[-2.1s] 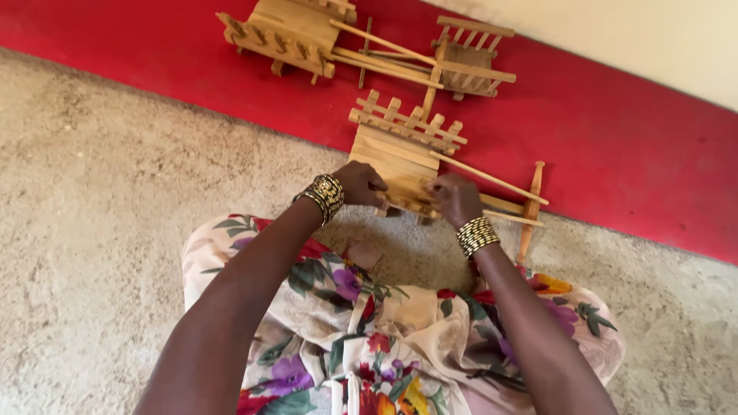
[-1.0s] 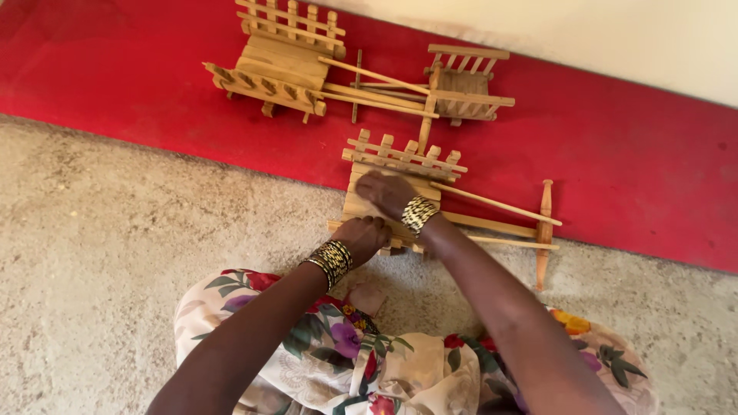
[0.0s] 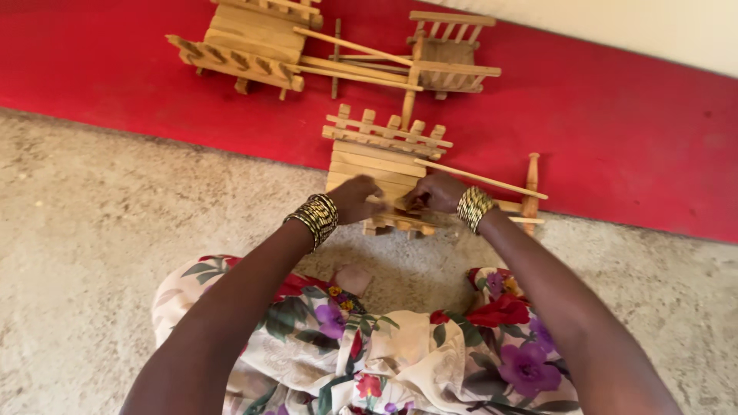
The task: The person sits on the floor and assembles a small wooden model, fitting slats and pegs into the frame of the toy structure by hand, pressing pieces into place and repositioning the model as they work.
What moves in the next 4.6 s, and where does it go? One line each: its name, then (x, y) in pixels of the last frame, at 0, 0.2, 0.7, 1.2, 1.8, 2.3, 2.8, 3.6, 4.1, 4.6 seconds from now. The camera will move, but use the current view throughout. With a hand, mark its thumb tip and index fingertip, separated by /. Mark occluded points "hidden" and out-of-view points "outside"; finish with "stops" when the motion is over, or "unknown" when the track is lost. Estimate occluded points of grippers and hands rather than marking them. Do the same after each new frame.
small folded sandpaper piece: (408, 201) (418, 201) hidden hidden (430, 204) (528, 170) (502, 167) (463, 163) (499, 175) (413, 147)
left hand: (387, 214)/(379, 200) (376, 199)/(381, 180) (374, 187)/(375, 172) (374, 198)/(376, 177) (372, 187)/(374, 170) (369, 196)/(368, 176) (401, 164)/(406, 149) (400, 176)/(410, 154) (399, 174)/(408, 153) (390, 176)/(401, 153)
right hand: (417, 204)/(402, 200) (420, 209)/(411, 199) (454, 199)/(449, 201) (497, 200)/(496, 207) (427, 204)/(427, 200) (519, 179)/(517, 180) (415, 157)/(410, 147) (461, 167)/(463, 170) (497, 171)/(500, 178) (417, 160)/(416, 152)

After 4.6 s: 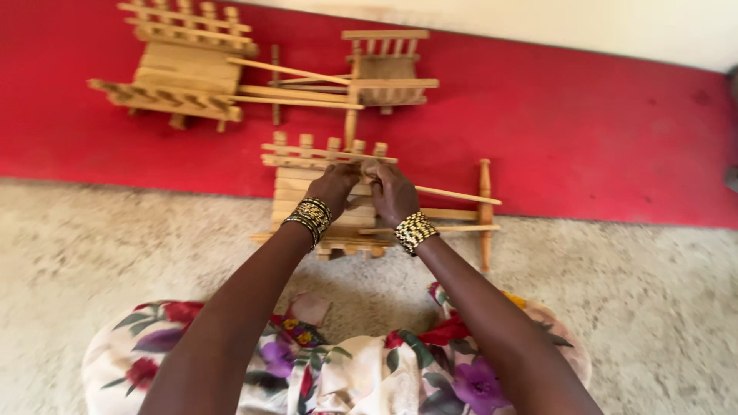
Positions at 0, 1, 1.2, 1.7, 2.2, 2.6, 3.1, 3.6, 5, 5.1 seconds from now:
wooden toy bullock cart: (344, 205) (333, 203) (328, 203) (324, 205) (327, 203) (327, 201) (330, 205) stops
small folded sandpaper piece: (368, 169) (339, 135) (320, 128) (301, 134) (354, 149) (340, 148) (417, 164) hidden (354, 221) (366, 223)
left hand: (351, 201)/(359, 177) (307, 144)/(311, 134) (307, 144)/(308, 121) (303, 144)/(289, 96) (292, 141)/(297, 97) (293, 147)/(302, 104) (296, 145)/(304, 114) (298, 205)/(298, 170) (289, 199)/(285, 182) (295, 205)/(279, 182)
right hand: (374, 182)/(372, 174) (349, 147)/(339, 137) (326, 146)/(317, 133) (303, 146)/(300, 136) (351, 163)/(352, 160) (341, 156)/(338, 149) (415, 159)/(416, 165) (360, 189)/(348, 190) (356, 219)/(350, 224) (371, 224)/(367, 223)

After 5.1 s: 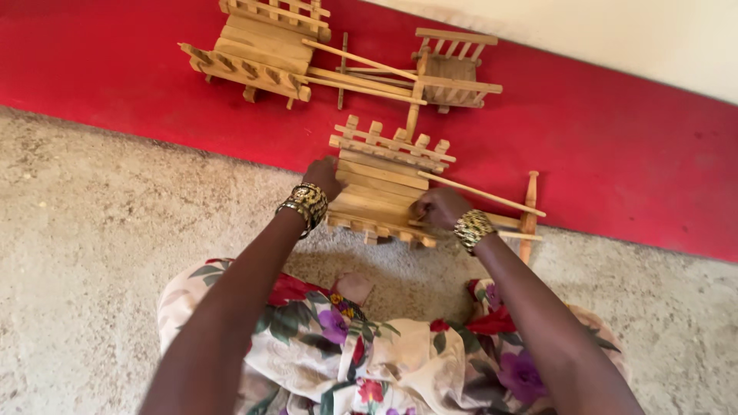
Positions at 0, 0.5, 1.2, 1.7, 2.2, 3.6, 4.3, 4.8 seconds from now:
wooden toy bullock cart: (383, 194) (394, 191) (428, 194) (415, 190) (414, 189) (406, 185) (404, 184) (414, 179)
small folded sandpaper piece: (416, 211) (443, 195) (475, 164) hidden hidden hidden hidden (423, 131)
left hand: (352, 184)/(339, 160) (371, 223)/(373, 215) (413, 148)/(397, 145) (417, 153)/(424, 152) (407, 146)/(408, 129) (374, 127)/(386, 127) (386, 101)/(396, 121) (406, 141)/(396, 127)
right hand: (420, 212)/(417, 211) (441, 205)/(441, 202) (490, 177)/(478, 170) (404, 184)/(393, 182) (401, 188)/(388, 184) (381, 161)/(379, 171) (396, 127)/(394, 127) (438, 135)/(433, 136)

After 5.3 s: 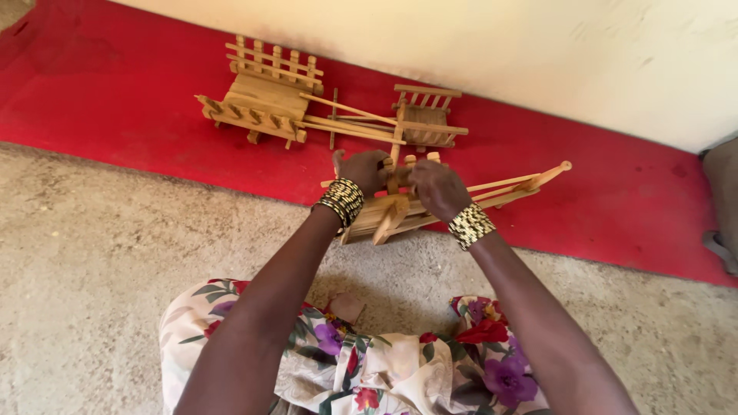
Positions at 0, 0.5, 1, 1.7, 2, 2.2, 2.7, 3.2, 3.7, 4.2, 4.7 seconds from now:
wooden toy bullock cart: (404, 205) (402, 204) (405, 206) (401, 207) (401, 206) (398, 207) (397, 206) (395, 206) (392, 195) stops
small folded sandpaper piece: (404, 174) (431, 166) (441, 193) (398, 190) (426, 177) (374, 191) (395, 191) (417, 191) (415, 196) (414, 201) (402, 212)
left hand: (388, 173)/(386, 170) (391, 170)/(387, 164) (390, 172)/(389, 166) (392, 172)/(385, 172) (391, 172)/(388, 169) (388, 167)/(388, 163) (387, 169)/(385, 159) (390, 179)/(383, 161) (387, 169)/(379, 151) (388, 162)/(376, 142) (385, 161)/(372, 143)
right hand: (415, 179)/(412, 185) (439, 173)/(431, 171) (455, 186)/(445, 193) (412, 191)/(405, 193) (441, 183)/(423, 178) (390, 199)/(378, 201) (359, 214)/(360, 198) (419, 193)/(424, 187) (410, 203)/(412, 202) (417, 191)/(421, 196) (400, 220)/(409, 216)

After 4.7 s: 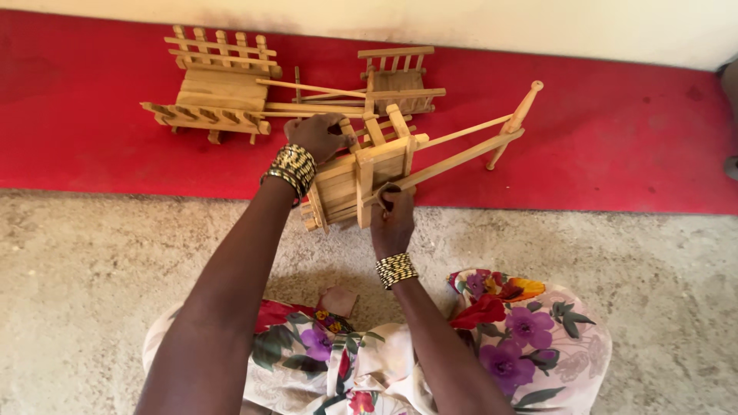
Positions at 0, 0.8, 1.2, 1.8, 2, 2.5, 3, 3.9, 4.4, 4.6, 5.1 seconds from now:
small folded sandpaper piece: (382, 194) (493, 142) (379, 192) (512, 134) (511, 130) (384, 188) (467, 143) (403, 189) (398, 215) (400, 216) (406, 211)
right hand: (381, 203)/(390, 197) (488, 145)/(487, 143) (382, 208)/(382, 201) (509, 130)/(512, 132) (509, 130)/(510, 128) (393, 192)/(389, 188) (467, 149)/(461, 141) (381, 199)/(382, 192) (419, 205)/(416, 197) (411, 208)/(412, 205) (412, 199)/(414, 211)

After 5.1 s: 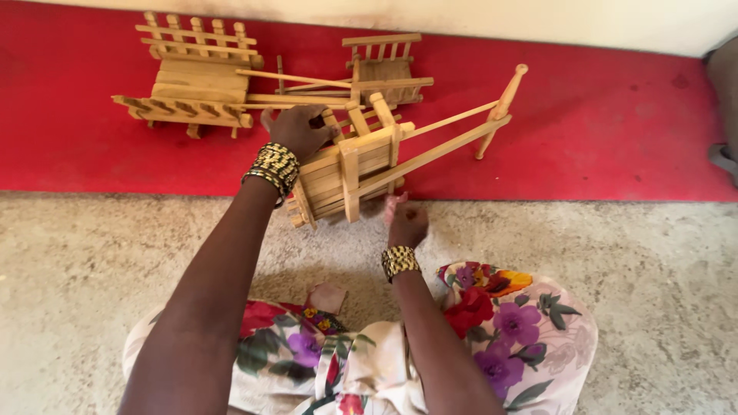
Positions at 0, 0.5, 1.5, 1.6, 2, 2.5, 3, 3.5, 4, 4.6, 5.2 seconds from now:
wooden toy bullock cart: (351, 165) (348, 168) (348, 166) (348, 166) (347, 167) (347, 167) (347, 166) (345, 164) (344, 163) (350, 160) (344, 149)
small folded sandpaper piece: (394, 204) (388, 197) (460, 108) (424, 122) (450, 111) (497, 121) (385, 187) (459, 149) (404, 167) (442, 157) (350, 102)
left hand: (339, 132)/(326, 115) (337, 131)/(326, 111) (335, 134)/(323, 117) (336, 132)/(323, 114) (335, 134)/(322, 116) (336, 132)/(324, 113) (336, 131)/(321, 110) (333, 134)/(320, 113) (334, 129)/(323, 112) (343, 119)/(334, 106) (327, 136)/(329, 131)
right hand: (401, 193)/(403, 204) (394, 187)/(395, 189) (455, 108)/(453, 112) (421, 133)/(417, 123) (444, 121)/(444, 115) (489, 124)/(489, 122) (387, 183)/(388, 181) (461, 131)/(462, 124) (410, 164)/(411, 157) (437, 154)/(436, 153) (360, 127)/(356, 117)

